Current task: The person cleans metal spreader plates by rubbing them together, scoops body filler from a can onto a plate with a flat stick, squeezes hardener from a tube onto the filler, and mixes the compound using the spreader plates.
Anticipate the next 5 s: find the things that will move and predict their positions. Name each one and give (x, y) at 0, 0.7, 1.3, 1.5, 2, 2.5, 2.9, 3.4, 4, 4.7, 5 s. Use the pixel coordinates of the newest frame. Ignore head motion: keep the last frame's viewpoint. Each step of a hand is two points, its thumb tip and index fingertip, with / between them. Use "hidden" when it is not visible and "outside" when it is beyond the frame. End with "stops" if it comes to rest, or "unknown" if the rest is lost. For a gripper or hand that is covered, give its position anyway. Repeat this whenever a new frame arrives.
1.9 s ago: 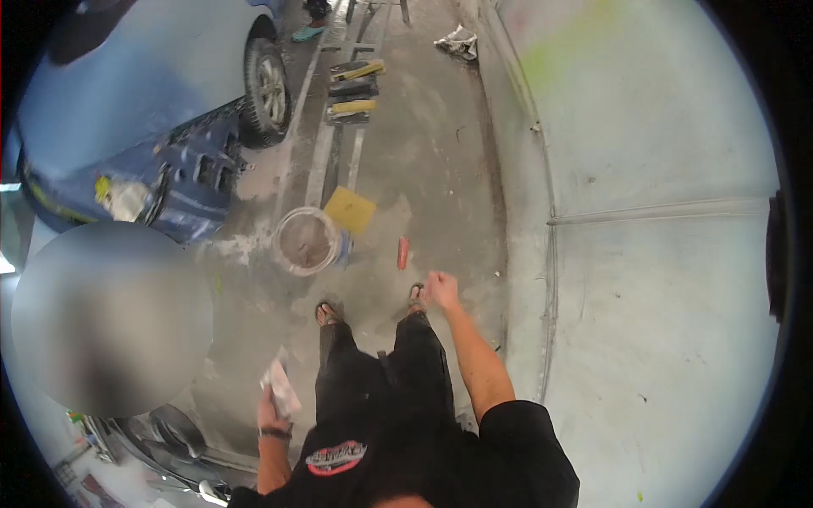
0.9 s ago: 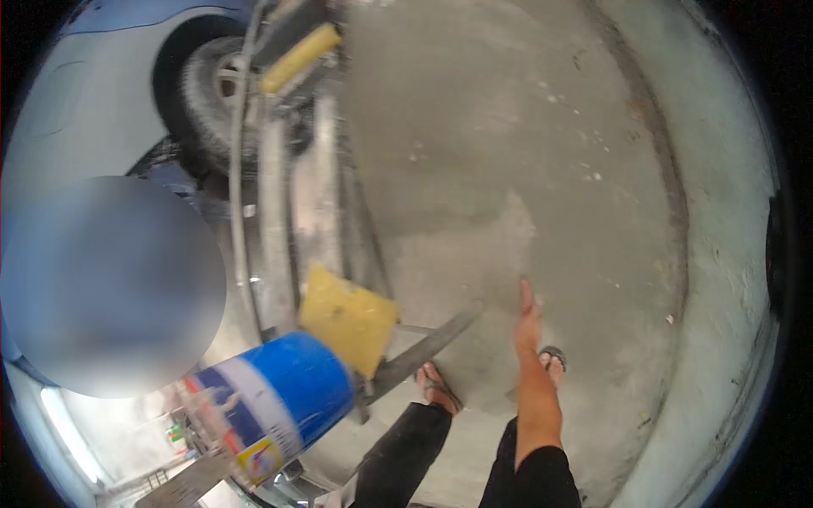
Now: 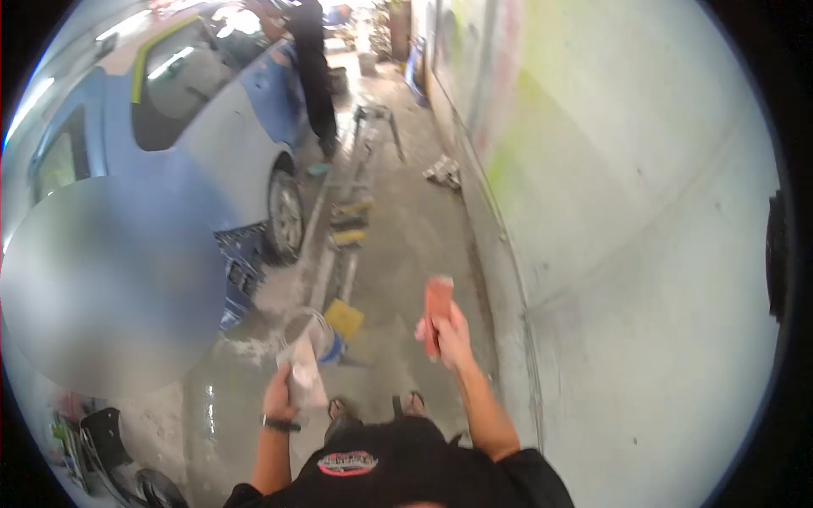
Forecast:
red hardener tube: (437, 311) (455, 373) (417, 394) (419, 395) (407, 342) (419, 329) (430, 341) (433, 354) (323, 359) (329, 370) (355, 378)
metal spreader plate with filler blob: (306, 378) (229, 349) (292, 349) stops
metal spreader plate: (300, 351) (217, 324) (281, 335) stops
left hand: (285, 365)/(300, 361) (211, 344)/(193, 342) (278, 350)/(265, 345) (282, 349)/(267, 346) (331, 373)/(332, 357) (399, 371)/(401, 351) (416, 373)/(416, 361) (410, 376)/(407, 371) (327, 384)/(329, 382) (320, 395)/(323, 390) (349, 396)/(345, 392)
right hand: (437, 317)/(430, 305) (467, 354)/(452, 361) (423, 374)/(415, 387) (426, 376)/(416, 386) (427, 329)/(400, 331) (419, 343)/(411, 330) (428, 377)/(429, 368) (421, 384)/(421, 385) (321, 389)/(323, 386) (338, 386)/(339, 382) (363, 387)/(365, 389)

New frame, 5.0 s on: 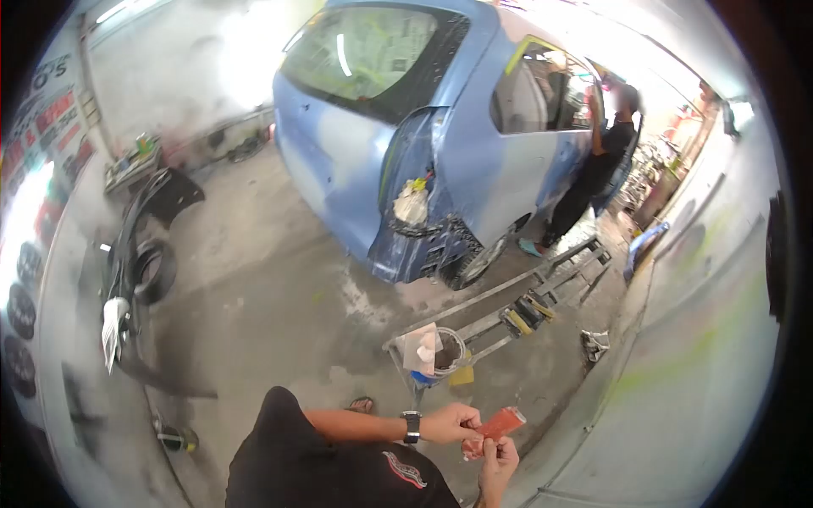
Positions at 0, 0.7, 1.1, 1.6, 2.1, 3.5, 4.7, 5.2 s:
red hardener tube: (493, 431) (406, 430) (356, 415) (348, 412) (339, 412) (345, 418) (395, 434) (505, 441)
left hand: (478, 437)/(475, 432) (394, 436)/(393, 432) (341, 423)/(345, 416) (335, 414)/(338, 406) (331, 412)/(330, 408) (337, 413)/(338, 408) (383, 436)/(383, 433) (449, 424)/(454, 404)
right hand: (490, 440)/(489, 442) (409, 437)/(408, 436) (359, 423)/(361, 429) (355, 418)/(356, 422) (345, 412)/(345, 409) (352, 417)/(353, 404) (406, 433)/(405, 424) (514, 435)/(506, 430)

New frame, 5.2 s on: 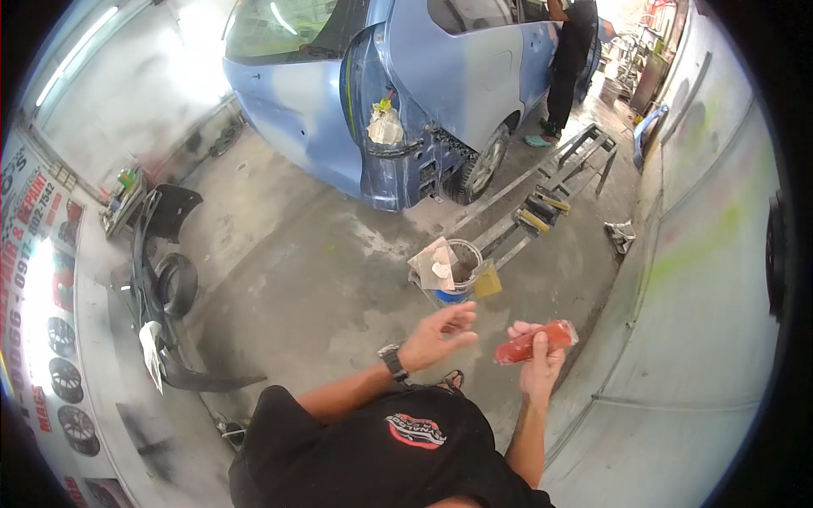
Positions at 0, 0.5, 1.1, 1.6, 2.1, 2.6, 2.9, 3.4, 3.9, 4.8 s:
red hardener tube: (532, 343) (544, 326) (539, 300) (519, 288) (551, 323) (591, 384) (606, 430) (604, 462) (609, 457) (591, 419)
left hand: (467, 333)/(468, 310) (395, 364)/(396, 373) (421, 262)/(423, 277) (502, 266)/(512, 255) (544, 311)/(548, 308) (599, 363)/(609, 358) (591, 405)/(598, 404) (608, 457)/(616, 451) (610, 454)/(620, 449) (515, 351)/(513, 352)
right hand: (540, 333)/(531, 330) (543, 316)/(533, 321) (542, 295)/(526, 300) (516, 278)/(505, 288) (545, 318)/(532, 316) (594, 374)/(581, 372) (611, 424)/(595, 420) (608, 464)/(587, 461) (612, 459)/(586, 455) (596, 414)/(578, 417)

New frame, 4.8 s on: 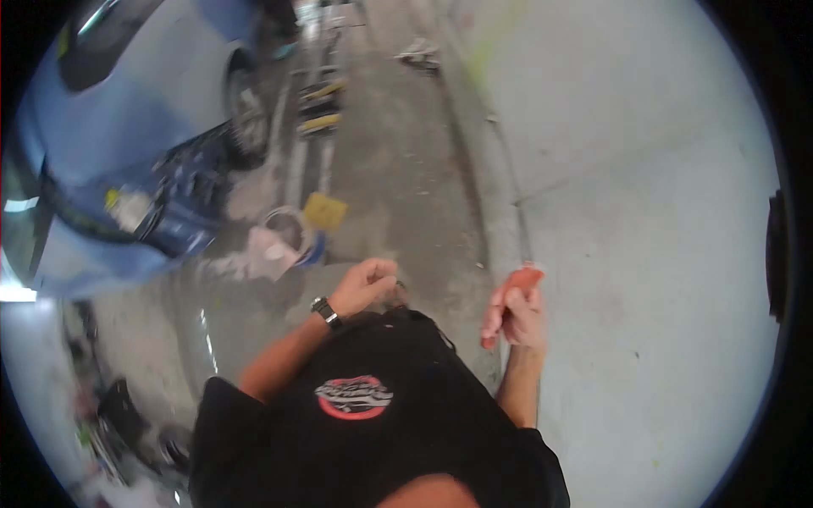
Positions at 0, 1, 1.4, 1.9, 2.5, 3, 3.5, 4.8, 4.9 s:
red hardener tube: (513, 295) (379, 272) (349, 259) (365, 251) (360, 244) (352, 248) (340, 247) (310, 210) (301, 218)
metal spreader plate with filler blob: (273, 254) (267, 257) (247, 261) (274, 268) (286, 270) (279, 272) (253, 277) (199, 319) (208, 326)
metal spreader plate: (259, 241) (254, 246) (230, 227) (274, 203) (286, 206) (280, 209) (253, 212) (174, 304) (181, 312)
left hand: (385, 276)/(387, 275) (258, 267)/(265, 264) (239, 266)/(244, 254) (261, 257)/(269, 233) (273, 259)/(281, 236) (268, 263)/(276, 240) (244, 265)/(253, 243) (191, 340)/(197, 335) (202, 347)/(206, 345)
right hand: (513, 289)/(497, 302) (342, 250)/(342, 263) (306, 246)/(310, 253) (324, 240)/(325, 251) (324, 254)/(323, 254) (314, 257)/(311, 258) (300, 260)/(305, 259) (300, 200)/(305, 201) (295, 207)/(298, 206)

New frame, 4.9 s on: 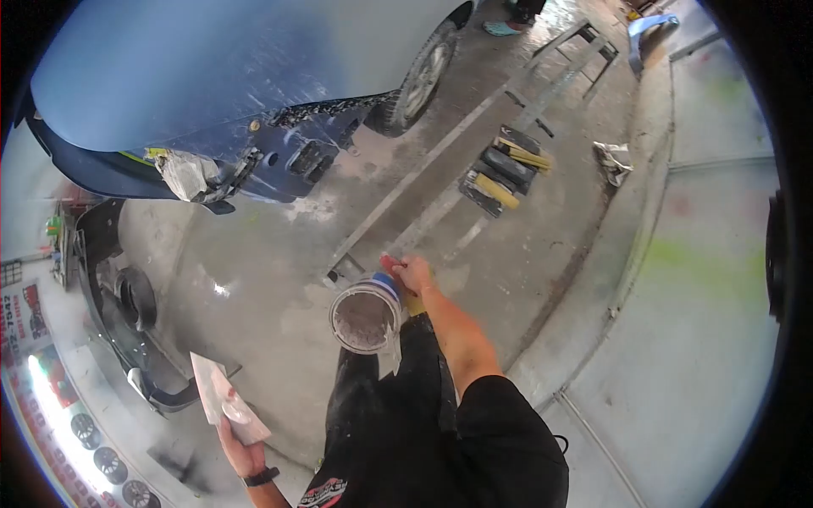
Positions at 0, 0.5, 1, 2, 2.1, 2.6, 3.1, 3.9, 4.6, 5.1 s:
metal spreader plate with filler blob: (238, 411) (251, 410) (310, 462) outside outside outside outside outside outside outside
metal spreader plate: (210, 378) (218, 371) (292, 432) outside outside outside outside outside outside outside
left hand: (221, 419)/(223, 400) (228, 416)/(233, 392) (283, 454)/(294, 443) outside outside outside outside outside outside outside
right hand: (397, 269)/(402, 266) (454, 382)/(458, 381) (420, 473)/(424, 454) outside outside outside outside outside outside outside

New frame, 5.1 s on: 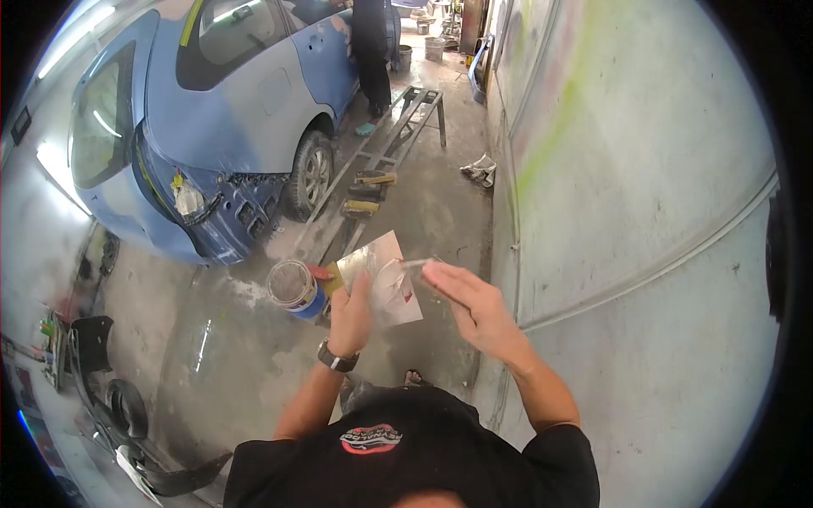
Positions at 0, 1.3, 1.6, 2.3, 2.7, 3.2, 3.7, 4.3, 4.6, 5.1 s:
metal spreader plate with filler blob: (380, 281) (349, 282) (309, 277) (243, 285) (242, 285) (214, 262) (209, 277) (216, 281) (223, 282) (239, 280)
metal spreader plate: (424, 271) (419, 284) (355, 293) (254, 287) (256, 276) (222, 262) (259, 249) (242, 279) (238, 273) (272, 266)
left hand: (362, 271)/(376, 284) (331, 273)/(349, 265) (296, 272)/(312, 271) (226, 276)/(243, 277) (229, 280)/(245, 291) (190, 259)/(211, 246) (197, 276)/(211, 275) (206, 280)/(223, 289) (209, 278)/(222, 275) (227, 275)/(243, 271)
right hand: (444, 308)/(423, 275) (425, 307)/(398, 286) (365, 309)/(340, 289) (270, 311)/(247, 286) (270, 304)/(243, 292) (243, 289)/(201, 267) (268, 282)/(241, 258) (253, 304)/(227, 280) (260, 296)/(231, 274) (276, 279)/(261, 254)

